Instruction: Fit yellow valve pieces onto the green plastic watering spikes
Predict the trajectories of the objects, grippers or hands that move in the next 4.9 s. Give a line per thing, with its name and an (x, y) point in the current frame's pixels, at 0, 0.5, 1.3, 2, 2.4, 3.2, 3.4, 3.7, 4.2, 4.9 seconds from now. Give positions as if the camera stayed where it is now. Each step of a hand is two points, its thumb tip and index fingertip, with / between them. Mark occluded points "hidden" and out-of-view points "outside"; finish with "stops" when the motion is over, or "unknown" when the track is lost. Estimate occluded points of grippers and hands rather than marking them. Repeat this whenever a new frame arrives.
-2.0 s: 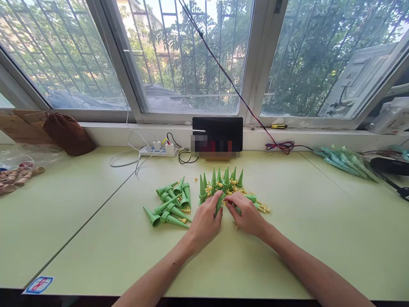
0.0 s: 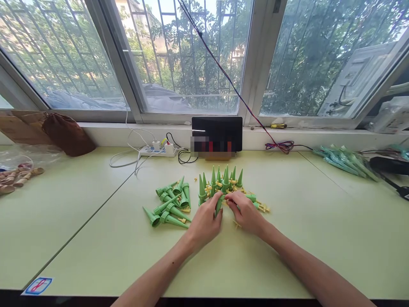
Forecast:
left hand: (220, 209)/(224, 194) (220, 209)/(224, 194) (220, 209)/(224, 194) (220, 209)/(225, 195) (220, 209)/(225, 195) (220, 210)/(225, 196) (221, 209)/(225, 195) (223, 206)/(225, 194) (226, 205)/(224, 193) (226, 201)/(222, 193)

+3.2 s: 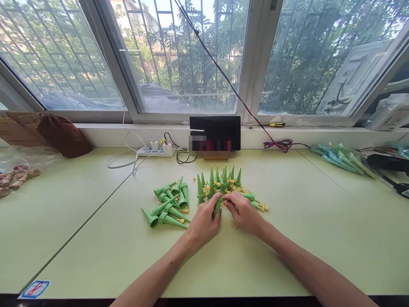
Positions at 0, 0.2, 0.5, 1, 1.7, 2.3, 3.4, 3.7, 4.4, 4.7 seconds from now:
left hand: (219, 210)/(224, 195) (219, 209)/(224, 194) (221, 205)/(223, 193) (224, 205)/(223, 193) (224, 201)/(221, 193) (224, 206)/(223, 193) (225, 201)/(221, 193) stops

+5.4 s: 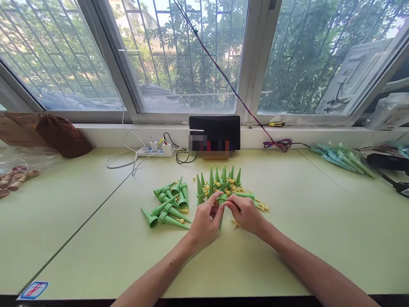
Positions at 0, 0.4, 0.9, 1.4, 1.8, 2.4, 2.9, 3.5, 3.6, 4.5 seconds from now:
right hand: (226, 202)/(230, 210) (228, 200)/(233, 211) (229, 200)/(227, 203) (228, 201)/(226, 201) (226, 205)/(223, 202) (225, 204)/(221, 200) (225, 203)/(222, 202) (225, 202)/(227, 210) (226, 202)/(229, 211) (227, 201)/(235, 212)

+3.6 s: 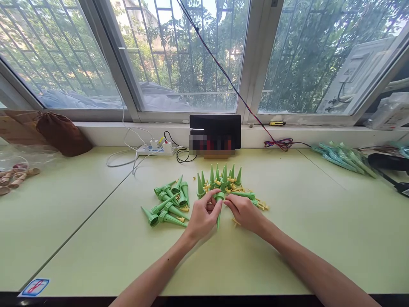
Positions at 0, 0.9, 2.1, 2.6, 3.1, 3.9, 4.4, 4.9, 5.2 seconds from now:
right hand: (226, 201)/(229, 210) (228, 200)/(235, 211) (225, 204)/(223, 200) (225, 205)/(223, 202) (228, 201)/(229, 209) (227, 201)/(224, 196) (228, 201)/(224, 200) (227, 201)/(227, 209) (227, 201)/(227, 209)

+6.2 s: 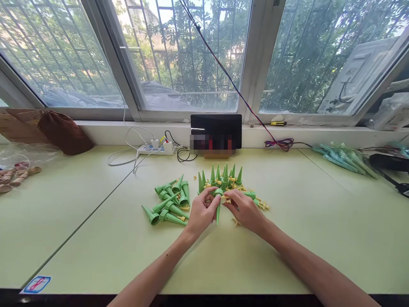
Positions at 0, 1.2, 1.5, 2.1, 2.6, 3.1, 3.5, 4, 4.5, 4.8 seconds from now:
right hand: (226, 202)/(223, 199) (226, 204)/(227, 208) (227, 202)/(230, 211) (228, 200)/(233, 210) (227, 199)/(227, 203) (229, 198)/(230, 206) (230, 198)/(229, 204) (230, 199)/(228, 205) (230, 199)/(236, 211) (231, 199)/(236, 210)

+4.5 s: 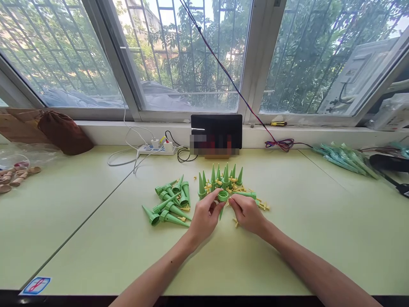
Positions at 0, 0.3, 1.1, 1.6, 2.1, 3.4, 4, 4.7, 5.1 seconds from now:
left hand: (223, 202)/(224, 192) (223, 203)/(227, 191) (222, 192)/(223, 213) (224, 196)/(224, 213) (227, 203)/(222, 210) (225, 197)/(231, 223) (229, 202)/(226, 217) (226, 206)/(228, 211) (226, 203)/(228, 203)

